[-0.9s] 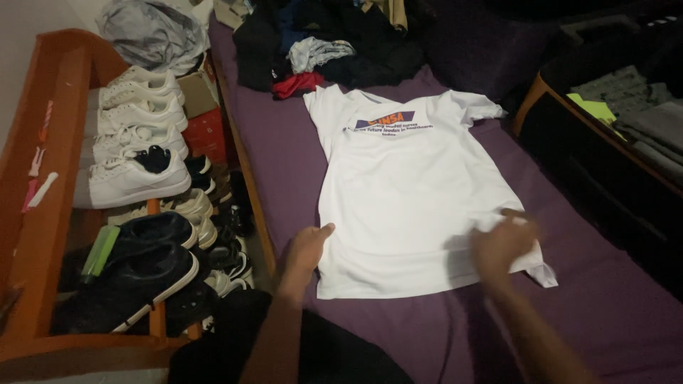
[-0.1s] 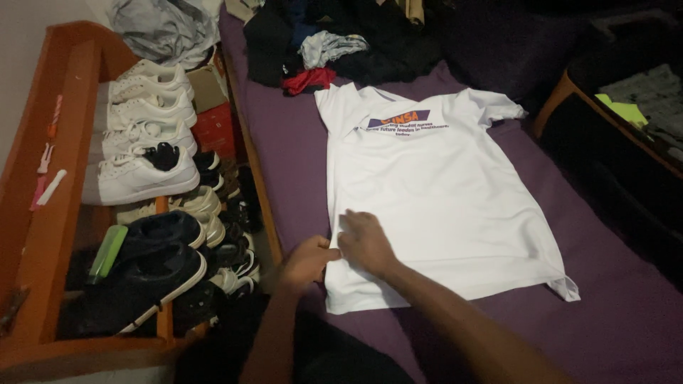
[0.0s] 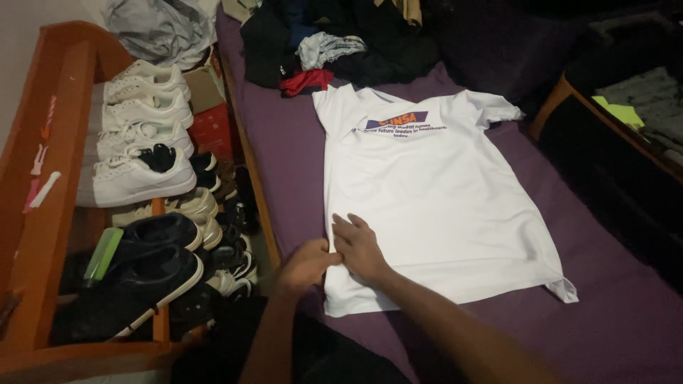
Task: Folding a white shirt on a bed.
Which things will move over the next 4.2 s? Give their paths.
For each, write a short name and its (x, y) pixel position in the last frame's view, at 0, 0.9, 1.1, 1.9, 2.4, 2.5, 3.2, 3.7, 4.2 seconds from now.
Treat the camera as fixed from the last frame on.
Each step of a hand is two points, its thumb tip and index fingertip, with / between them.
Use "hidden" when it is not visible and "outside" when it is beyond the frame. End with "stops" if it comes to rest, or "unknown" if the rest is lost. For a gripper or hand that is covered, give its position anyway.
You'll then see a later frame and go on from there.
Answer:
white printed T-shirt: (425, 198) (425, 199) (424, 200) (430, 207) (432, 213) (441, 209) (423, 197) (424, 197) (434, 201)
left hand: (338, 258)/(335, 261) (336, 247)/(332, 258) (337, 252)/(334, 254) (351, 277)/(354, 274) (332, 230)/(333, 231) (330, 202)/(332, 202) (326, 180)/(322, 179) (333, 156)/(329, 168) (333, 142)/(335, 152)
right hand: (339, 241)/(336, 227) (337, 231)/(328, 229) (341, 248)/(332, 231) (355, 254)/(352, 236) (328, 207)/(342, 187) (346, 190)/(354, 168) (324, 202)/(327, 174) (317, 193)/(317, 173) (308, 201)/(318, 178)

